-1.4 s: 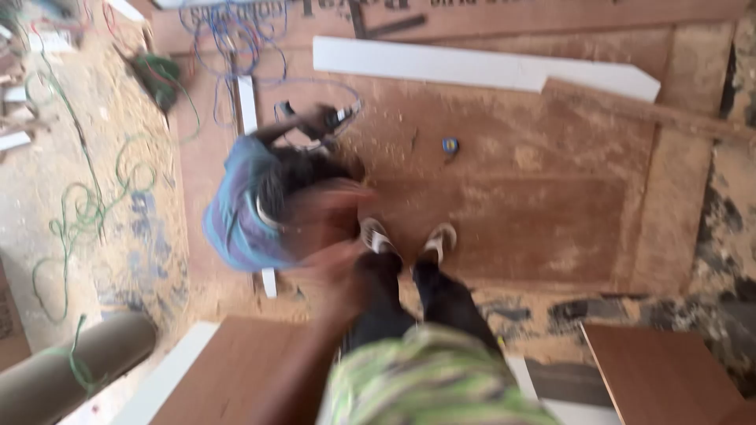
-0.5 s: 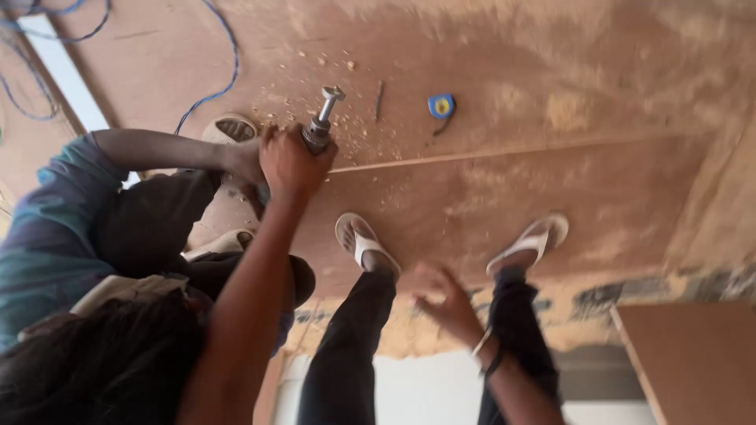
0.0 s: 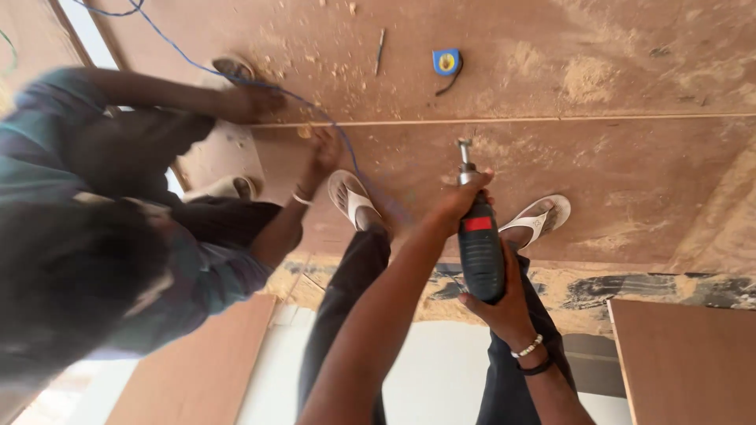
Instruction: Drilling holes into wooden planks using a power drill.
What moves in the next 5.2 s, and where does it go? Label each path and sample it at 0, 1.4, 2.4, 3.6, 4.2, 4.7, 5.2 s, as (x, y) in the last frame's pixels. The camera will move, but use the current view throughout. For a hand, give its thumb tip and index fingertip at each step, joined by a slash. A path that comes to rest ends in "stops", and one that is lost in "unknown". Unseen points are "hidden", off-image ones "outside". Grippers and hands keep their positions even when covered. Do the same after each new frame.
dark green corded power drill with red label: (478, 236) (493, 156) (487, 161) (489, 159) stops
left hand: (492, 175)/(485, 189) (486, 143)/(487, 155) stops
right hand: (460, 295)/(498, 238) (476, 215)/(506, 182) (478, 214)/(503, 171) stops

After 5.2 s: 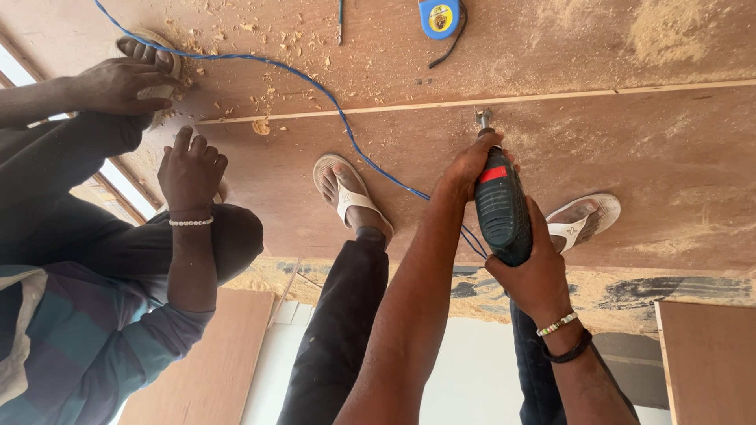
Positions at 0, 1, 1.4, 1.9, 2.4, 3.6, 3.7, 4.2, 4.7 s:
dark green corded power drill with red label: (500, 197) (497, 189) (500, 184) (516, 180) (499, 179) (494, 212) (499, 215) (513, 198) (515, 199)
left hand: (499, 135)/(507, 153) (512, 166)/(506, 180) (516, 167)/(498, 176) (486, 286)/(487, 299) (503, 212)/(463, 186) (496, 151)/(495, 167) (501, 148)/(499, 164) (513, 135)/(511, 156) (520, 140)/(517, 154)
right hand: (490, 261)/(531, 196) (482, 252)/(531, 188) (484, 249)/(534, 186) (493, 233)/(519, 196) (483, 234)/(517, 184) (495, 289)/(529, 207) (498, 284)/(534, 203) (512, 263)/(550, 185) (521, 266)/(549, 179)

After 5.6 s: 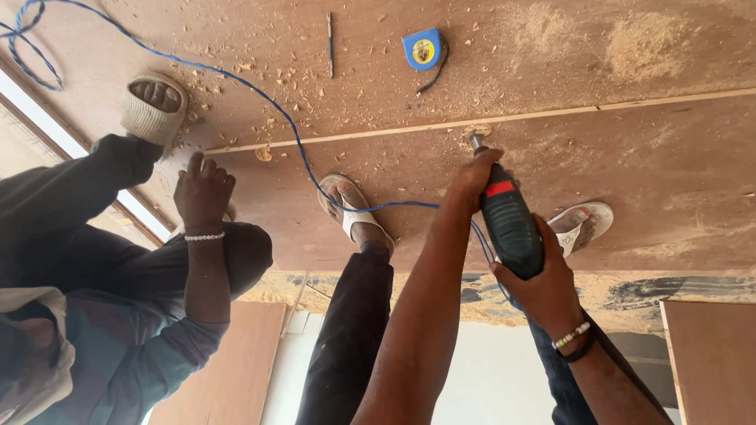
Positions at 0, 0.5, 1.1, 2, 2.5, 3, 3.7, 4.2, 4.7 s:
dark green corded power drill with red label: (507, 214) (508, 209) (510, 209) (503, 228) outside hidden hidden hidden outside
left hand: (498, 153)/(499, 166) (497, 148)/(504, 162) (505, 153)/(507, 162) (492, 155)/(497, 169) outside unknown
right hand: (496, 269)/(536, 215) (509, 269)/(542, 200) (514, 275)/(538, 198) (506, 302)/(528, 217) outside unknown

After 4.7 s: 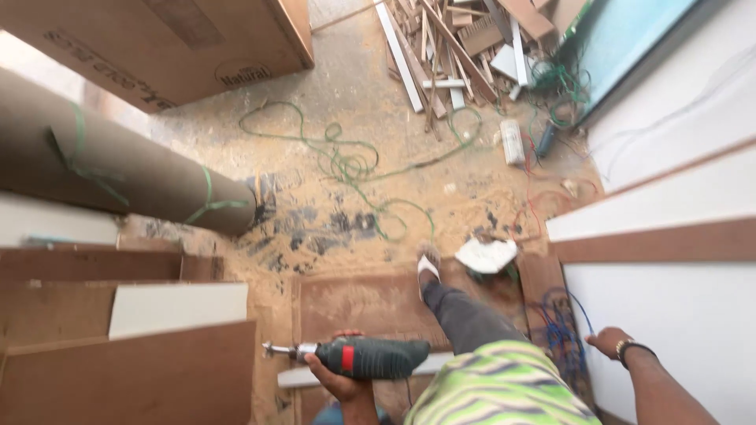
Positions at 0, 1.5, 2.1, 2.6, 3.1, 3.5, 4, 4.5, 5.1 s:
dark green corded power drill with red label: (360, 358) (280, 35) outside outside outside outside outside (334, 4) outside
left hand: (308, 357)/(343, 334) (243, 26)/(274, 28) outside outside outside outside outside outside/(326, 4) outside
right hand: (578, 332)/(589, 338) (429, 46)/(438, 57) outside outside outside (439, 25)/(447, 38) outside (464, 6)/(471, 15) outside

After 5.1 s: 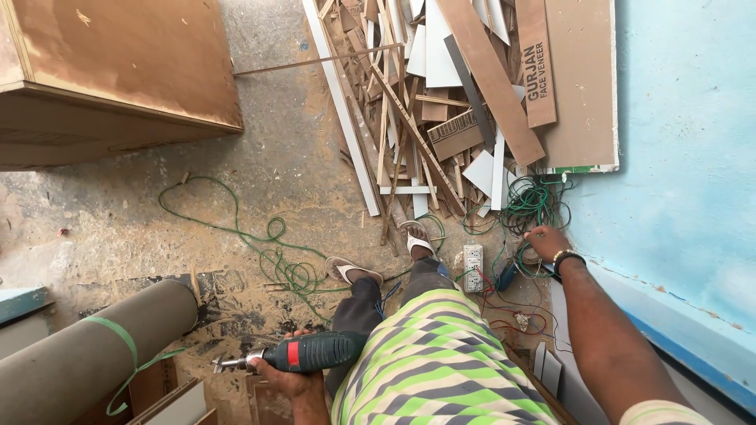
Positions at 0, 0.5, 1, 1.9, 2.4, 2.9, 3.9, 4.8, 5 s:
dark green corded power drill with red label: (305, 352) (323, 385) (337, 398) (339, 380) (327, 382) (290, 376) (267, 409) outside outside
left hand: (252, 362)/(290, 335) (270, 409)/(303, 372) outside/(318, 389) (290, 403)/(318, 371) (278, 402)/(307, 371) (238, 392)/(273, 362) outside/(253, 396) outside outside
right hand: (523, 235)/(528, 237) (473, 219)/(477, 214) (492, 211)/(497, 207) (409, 303)/(402, 281) (474, 233)/(481, 223) (425, 261)/(430, 250) (308, 424)/(282, 391) outside outside

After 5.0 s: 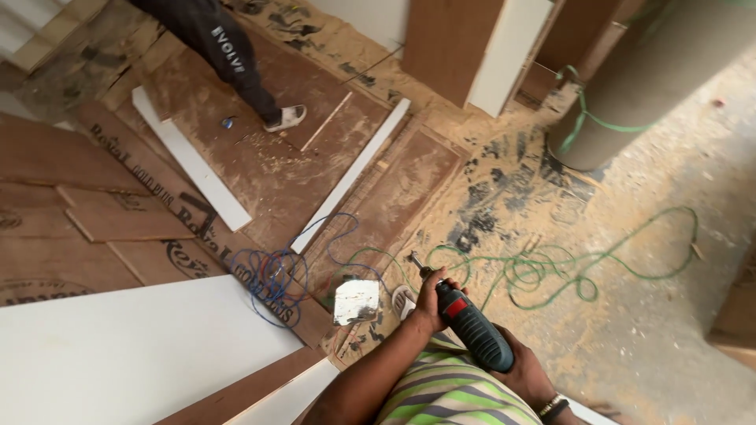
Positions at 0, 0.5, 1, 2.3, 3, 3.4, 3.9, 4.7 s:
dark green corded power drill with red label: (467, 321) (369, 262) (335, 228) (263, 113) (204, 101) (208, 90) (216, 69) (176, 77)
left hand: (443, 269)/(448, 284) (345, 228)/(353, 238) (303, 222)/(313, 226) (234, 127)/(244, 125) (185, 114)/(194, 114) (187, 106)/(197, 106) (193, 83)/(200, 82) (150, 58)/(154, 64)
right hand: (480, 370)/(488, 328) (381, 286)/(385, 249) (355, 233)/(342, 210) (276, 102)/(270, 102) (209, 86)/(210, 81) (213, 71)/(214, 69) (221, 53)/(221, 52) (187, 91)/(201, 75)

